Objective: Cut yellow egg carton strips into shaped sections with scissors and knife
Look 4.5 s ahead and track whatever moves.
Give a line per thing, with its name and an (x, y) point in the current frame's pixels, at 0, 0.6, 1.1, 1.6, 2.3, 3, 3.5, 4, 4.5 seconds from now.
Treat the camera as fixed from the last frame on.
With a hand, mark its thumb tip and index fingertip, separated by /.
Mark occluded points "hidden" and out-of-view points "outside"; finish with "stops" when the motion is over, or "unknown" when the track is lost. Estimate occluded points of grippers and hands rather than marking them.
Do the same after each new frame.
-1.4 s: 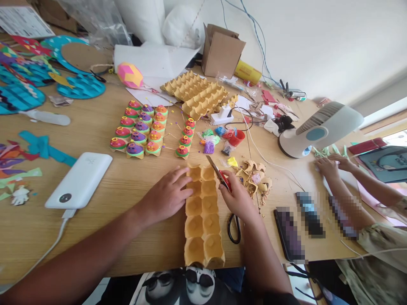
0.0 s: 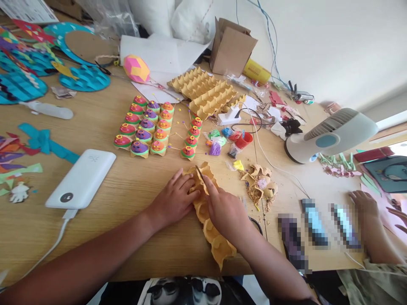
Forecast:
left hand: (194, 198)/(197, 193) (192, 197)/(198, 195) (192, 198)/(199, 196) (193, 186)/(191, 171) (194, 187)/(192, 187) stops
right hand: (209, 196)/(205, 175) (208, 197)/(205, 176) (208, 196)/(204, 174) (206, 192)/(205, 172) (209, 202)/(204, 176) (210, 205)/(205, 180) (209, 202)/(205, 180) (208, 200)/(203, 176) (209, 204)/(204, 179)

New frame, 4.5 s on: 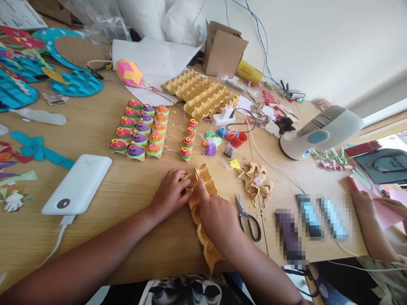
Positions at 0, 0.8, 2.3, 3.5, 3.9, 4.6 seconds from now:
red utility knife: (200, 184) (199, 180) (199, 182) (199, 179) (201, 184) (198, 174)
right hand: (207, 203)/(201, 180) (205, 197)/(200, 174) (203, 199)/(199, 176) (204, 193)/(200, 171) (207, 203)/(202, 180) (202, 188)/(199, 168)

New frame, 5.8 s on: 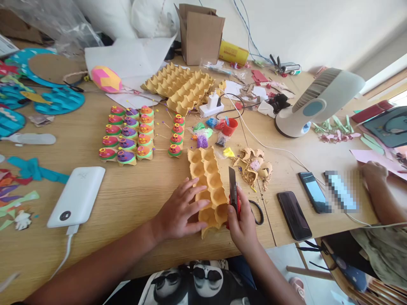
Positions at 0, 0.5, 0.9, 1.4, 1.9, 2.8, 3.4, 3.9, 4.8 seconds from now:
yellow two-row egg carton strip: (209, 188) (207, 183) (209, 182) (209, 182) (209, 182) (210, 182) (210, 181) (210, 188) (187, 180)
red utility knife: (235, 194) (231, 214) (228, 235) (228, 237) (225, 236) (226, 238) (230, 232) (241, 176) hidden
left hand: (205, 221)/(209, 204) (209, 234)/(208, 212) (210, 232)/(210, 211) (210, 232)/(209, 211) (211, 229)/(205, 217) (208, 220)/(204, 219) (208, 221)/(204, 218) (207, 218)/(204, 195) (174, 195)/(185, 180)
right hand: (230, 207)/(235, 187) (233, 227)/(230, 204) (234, 251)/(228, 223) (236, 255)/(230, 225) (229, 253)/(222, 226) (228, 254)/(222, 229) (229, 244)/(223, 218) (236, 184)/(237, 174) unknown

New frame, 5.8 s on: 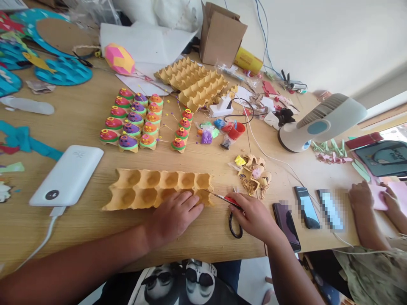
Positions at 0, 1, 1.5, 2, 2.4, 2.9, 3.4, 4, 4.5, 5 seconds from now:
yellow two-row egg carton strip: (162, 190) (160, 189) (177, 186) (211, 192) (211, 182) (210, 185) (210, 184) (212, 188) stops
red utility knife: (230, 201) (227, 203) (235, 221) (242, 245) (241, 211) (221, 186) (216, 175) stops
left hand: (195, 208)/(201, 205) (195, 210)/(197, 210) (201, 224)/(203, 222) (204, 231)/(206, 231) (202, 218)/(208, 218) (202, 214)/(210, 198) (200, 203)/(207, 195) (202, 213)/(208, 199) stops
right hand: (231, 204)/(226, 197) (229, 205)/(229, 203) (240, 222)/(238, 223) (247, 247)/(248, 256) (239, 220)/(239, 202) (222, 199)/(220, 179) (218, 187)/(217, 167) stops

